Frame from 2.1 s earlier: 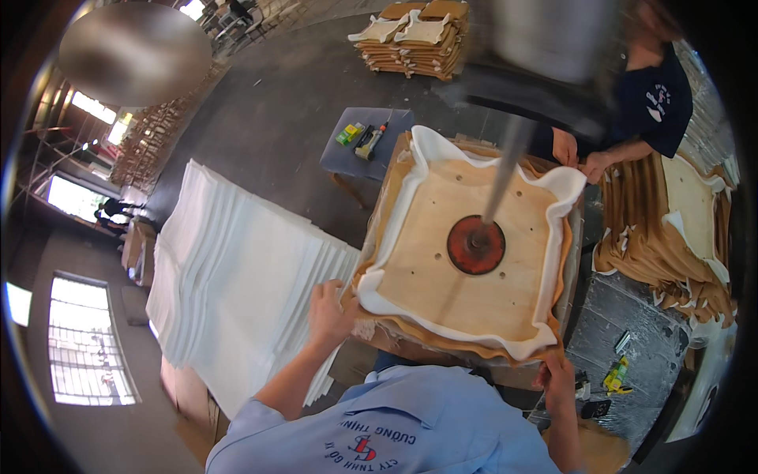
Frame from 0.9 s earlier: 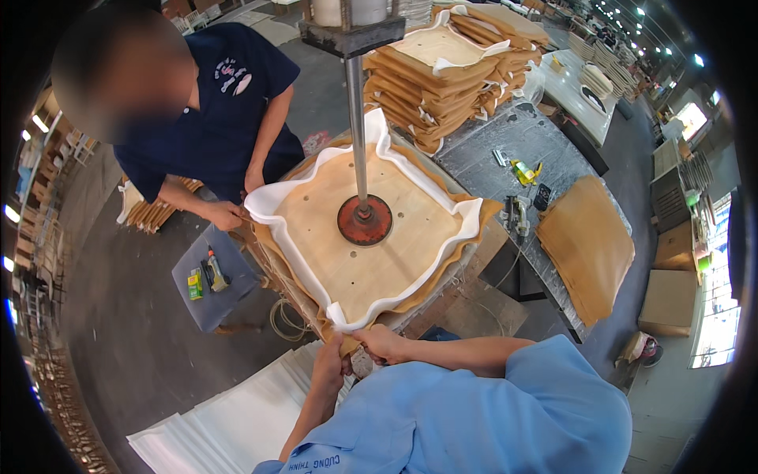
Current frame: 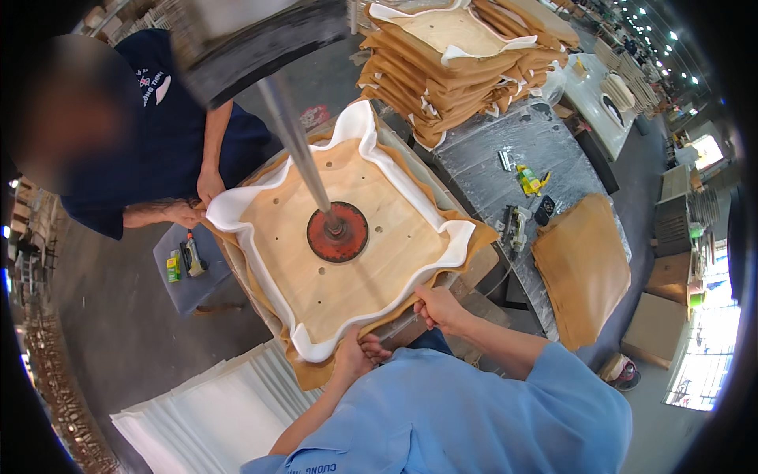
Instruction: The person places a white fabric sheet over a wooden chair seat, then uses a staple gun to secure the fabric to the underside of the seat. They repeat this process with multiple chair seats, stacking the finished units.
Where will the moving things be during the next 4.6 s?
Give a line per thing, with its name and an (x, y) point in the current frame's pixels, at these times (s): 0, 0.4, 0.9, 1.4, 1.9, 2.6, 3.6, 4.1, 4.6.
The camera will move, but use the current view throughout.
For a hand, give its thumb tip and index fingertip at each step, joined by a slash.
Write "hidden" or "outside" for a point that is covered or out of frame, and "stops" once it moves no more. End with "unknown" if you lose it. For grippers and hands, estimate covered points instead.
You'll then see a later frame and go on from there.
wooden chair seat with white padding and tan cover: (338, 242) (341, 240) (353, 234) (359, 230) (355, 228) (343, 240) (340, 240) (344, 236) (344, 234)
grey pneumatic staple gun: (513, 229) (513, 229) (513, 229) (518, 229) (526, 228) (508, 287) (485, 275) (461, 258) (443, 249)
left hand: (354, 325)/(375, 341) (334, 337)/(356, 352) (320, 341)/(334, 354) (421, 309)/(411, 292) (424, 292)/(420, 285) (431, 274)/(420, 272) (425, 267)/(414, 269) (422, 258)/(415, 259) (422, 254)/(416, 257)
right hand: (416, 290)/(416, 313) (444, 270)/(442, 294) (452, 250)/(453, 267) (516, 233)/(522, 237) (520, 232)/(531, 226) (498, 292)/(497, 278) (479, 292)/(477, 280) (455, 272)/(459, 272) (442, 263)/(452, 265)

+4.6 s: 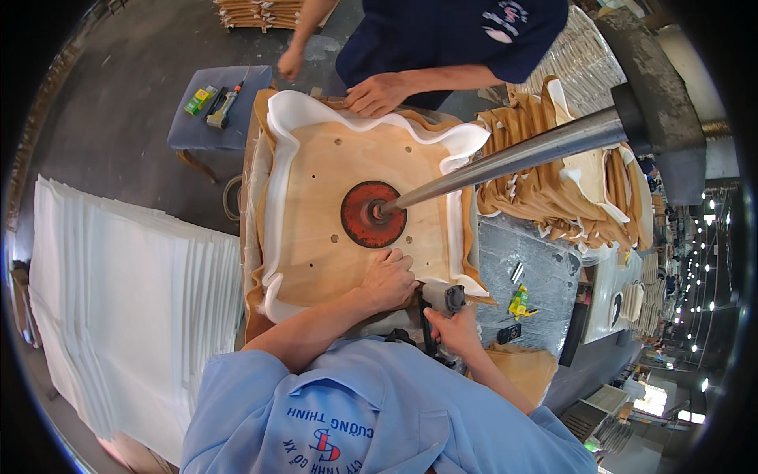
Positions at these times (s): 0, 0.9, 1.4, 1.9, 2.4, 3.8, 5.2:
grey pneumatic staple gun: (439, 302) (438, 293) (440, 292) (427, 315) (372, 324) (444, 305) (430, 301)
left hand: (416, 287)/(407, 285) (347, 332)/(342, 315) (343, 319)/(335, 314) (347, 300)/(339, 295) (353, 299)/(346, 296) (410, 291)/(404, 282) (401, 294)/(397, 290)
right hand: (426, 310)/(430, 317) (420, 300)/(429, 298) (424, 301)/(433, 298) (407, 323)/(414, 321) (353, 331)/(360, 335) (425, 310)/(430, 312) (413, 309)/(422, 312)

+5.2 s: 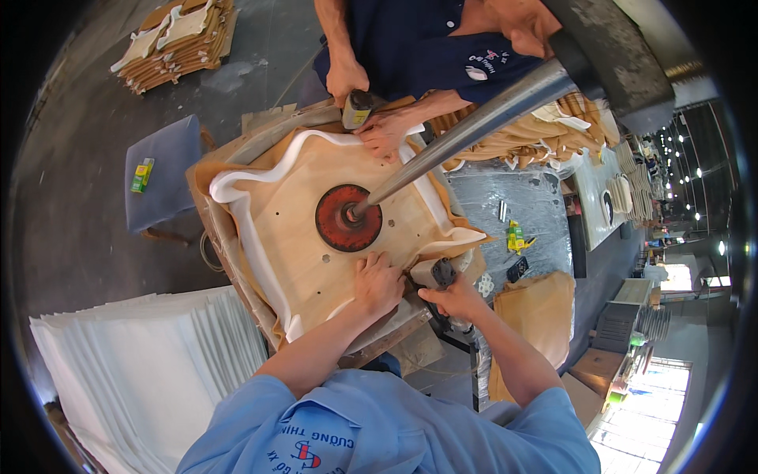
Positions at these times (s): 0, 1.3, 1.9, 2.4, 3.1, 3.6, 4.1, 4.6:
grey pneumatic staple gun: (432, 277) (423, 283) (421, 283) (414, 292) (409, 297) (410, 303) (404, 304) (401, 306)
left hand: (403, 280)/(397, 278) (394, 288)/(387, 285) (389, 285)/(384, 284) (386, 286)/(381, 285) (385, 287)/(383, 284) (376, 289)/(373, 286) stops
right hand: (420, 290)/(429, 289) (410, 294)/(420, 297) (404, 297)/(416, 296) (401, 307)/(412, 305) (395, 311)/(405, 302) (396, 318)/(404, 317) (389, 319)/(400, 319) (386, 322)/(397, 322)

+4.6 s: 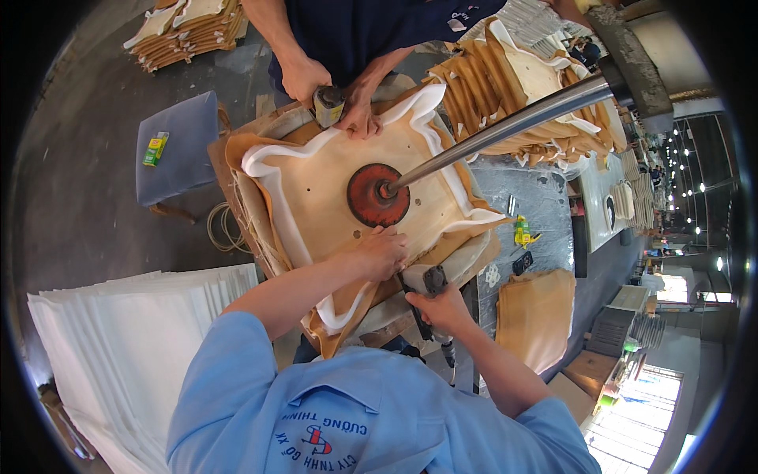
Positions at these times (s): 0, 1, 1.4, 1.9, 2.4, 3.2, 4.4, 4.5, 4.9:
grey pneumatic staple gun: (423, 283) (415, 314) (416, 309) (401, 305) (412, 299) (421, 294) (425, 291) stops
left hand: (401, 266)/(397, 264) (304, 280)/(303, 276) (355, 324)/(355, 319) (317, 303)/(301, 275) (322, 301)/(312, 282) (322, 302)/(315, 289) (324, 309)/(322, 291) stops
right hand: (408, 297)/(418, 299) (398, 321)/(414, 292) (397, 315)/(414, 290) (384, 317)/(398, 287) (395, 311)/(404, 283) (405, 302)/(416, 277) stops

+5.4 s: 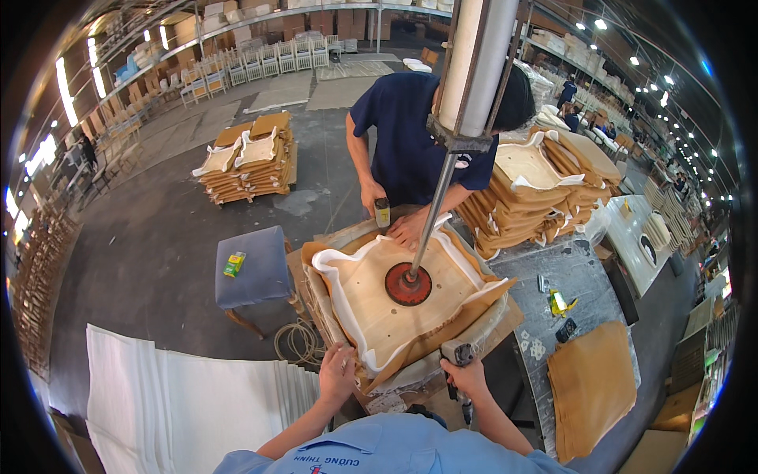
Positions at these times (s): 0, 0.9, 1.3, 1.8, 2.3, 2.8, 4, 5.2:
grey pneumatic staple gun: (457, 355) (457, 356) (458, 356) (459, 356) (469, 352) (464, 386) (476, 348) (458, 351)
left hand: (354, 361)/(351, 347) (354, 363)/(351, 346) (355, 363)/(352, 348) (353, 365)/(353, 351) (351, 370)/(360, 352) (417, 383)/(425, 371) (451, 347)/(446, 349) (414, 358)/(409, 359)
right hand: (441, 363)/(450, 353) (440, 362)/(449, 358) (442, 362)/(451, 357) (443, 361)/(451, 359) (453, 357)/(461, 353) (452, 395)/(457, 373) (465, 355)/(466, 357) (445, 357)/(449, 358)

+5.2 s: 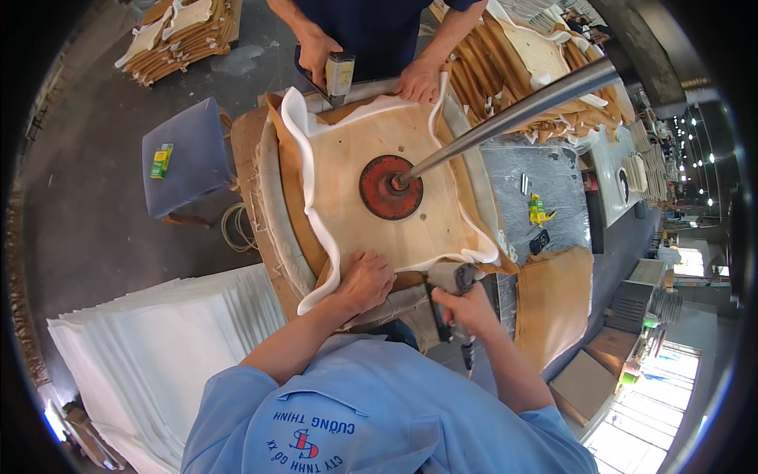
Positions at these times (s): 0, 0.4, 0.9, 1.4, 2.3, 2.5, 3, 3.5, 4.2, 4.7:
grey pneumatic staple gun: (449, 283) (426, 289) (425, 292) (464, 282) (454, 272) (455, 276) (449, 275) (444, 273) (437, 283) (449, 300)
left hand: (392, 280)/(386, 281) (396, 281)/(395, 279) (400, 265)/(398, 261) (434, 272)/(430, 266) (427, 269)/(426, 260) (423, 270)/(423, 260) (418, 269)/(418, 260) (416, 267)/(415, 256) (415, 265)/(416, 259) (412, 259)/(413, 252)
right hand: (434, 291)/(436, 289) (408, 295)/(415, 300) (410, 302)/(421, 294) (450, 288)/(454, 286) (439, 279)/(446, 277) (438, 282)/(445, 281) (435, 283)/(442, 284) (429, 284)/(438, 288) (421, 291)/(431, 294) (432, 308)/(439, 305)

